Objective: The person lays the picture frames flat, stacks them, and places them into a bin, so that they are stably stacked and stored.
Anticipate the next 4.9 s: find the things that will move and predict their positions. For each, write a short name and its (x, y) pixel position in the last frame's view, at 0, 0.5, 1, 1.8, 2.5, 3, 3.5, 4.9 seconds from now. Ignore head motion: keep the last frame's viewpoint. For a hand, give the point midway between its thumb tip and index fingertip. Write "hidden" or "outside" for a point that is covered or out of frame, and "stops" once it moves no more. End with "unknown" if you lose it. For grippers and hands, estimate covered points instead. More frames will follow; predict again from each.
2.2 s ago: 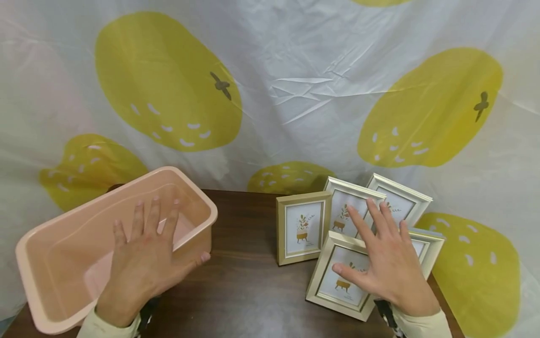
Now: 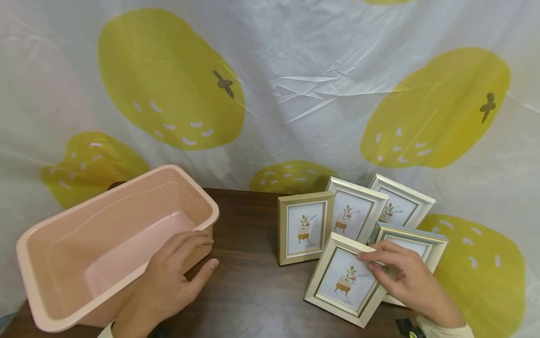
cream picture frame: (347, 280) (344, 287) (329, 293) (309, 296) (312, 291) (309, 288) (309, 285) (298, 280)
left hand: (222, 247) (243, 262) (263, 271) (282, 273) (281, 281) (274, 282) (267, 279) (265, 278)
right hand: (362, 258) (361, 263) (352, 265) (338, 268) (344, 262) (341, 258) (341, 257) (336, 261)

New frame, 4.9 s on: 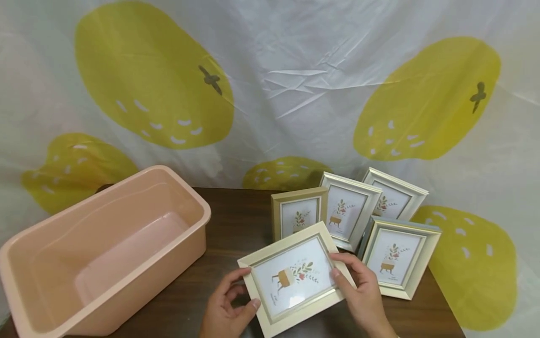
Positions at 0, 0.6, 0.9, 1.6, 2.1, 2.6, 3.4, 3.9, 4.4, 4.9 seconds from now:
cream picture frame: (294, 278) (286, 286) (282, 293) (274, 300) (270, 297) (269, 300) (268, 303) (269, 309) stops
left hand: (260, 277) (251, 275) (251, 276) (244, 280) (242, 281) (240, 285) (240, 289) stops
right hand: (331, 257) (320, 265) (316, 274) (308, 281) (303, 279) (304, 285) (308, 269) (320, 236) (322, 206) (314, 194)

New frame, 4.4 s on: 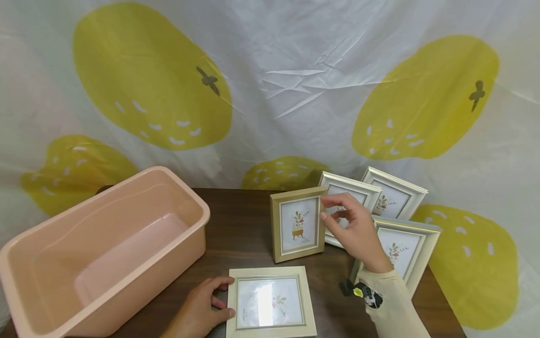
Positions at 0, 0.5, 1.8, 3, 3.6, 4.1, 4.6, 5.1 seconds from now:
tan gold picture frame: (299, 224) (299, 224) (293, 228) (293, 243) (299, 267) (302, 276) (293, 264) (289, 262)
left hand: (240, 290) (240, 290) (241, 290) (243, 270) (265, 262) (271, 264) (260, 265) (249, 266)
right hand: (321, 206) (313, 194) (312, 206) (321, 220) (333, 237) (338, 241) (329, 234) (326, 238)

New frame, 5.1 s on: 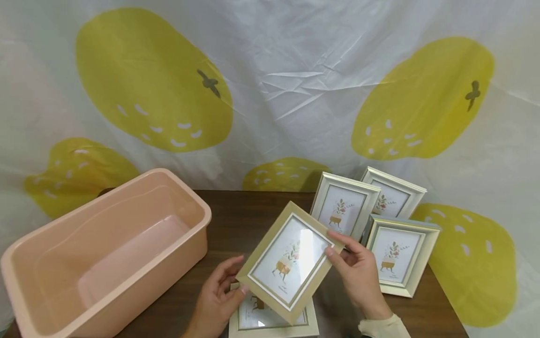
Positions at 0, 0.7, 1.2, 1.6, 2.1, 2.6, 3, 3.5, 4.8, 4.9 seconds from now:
tan gold picture frame: (290, 262) (282, 263) (281, 275) (284, 288) (282, 291) (279, 295) (276, 299) stops
left hand: (251, 267) (251, 269) (246, 272) (247, 276) (244, 274) (245, 275) (244, 278) (242, 279) stops
right hand: (327, 238) (317, 250) (316, 260) (314, 263) (313, 268) (311, 274) (309, 280) (306, 281) stops

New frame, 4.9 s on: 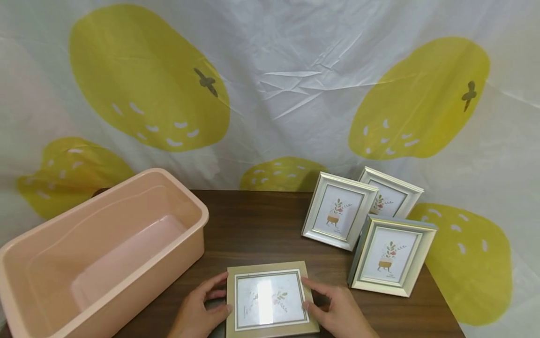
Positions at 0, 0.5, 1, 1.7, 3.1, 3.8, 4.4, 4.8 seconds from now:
champagne picture frame with gray sides: (390, 254) (390, 254) (390, 254) (390, 254) (390, 255) (379, 259) (376, 260) (373, 254)
right hand: (302, 284) (305, 284) (327, 264) (387, 231) (406, 232) (404, 240) (410, 245) (411, 242)

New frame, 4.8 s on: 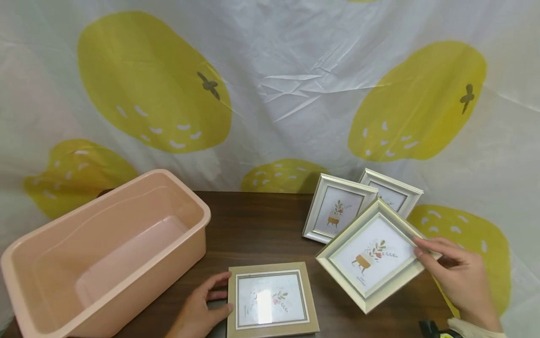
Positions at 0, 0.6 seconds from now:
champagne picture frame with gray sides: (373, 254) (351, 250)
right hand: (410, 242) (391, 238)

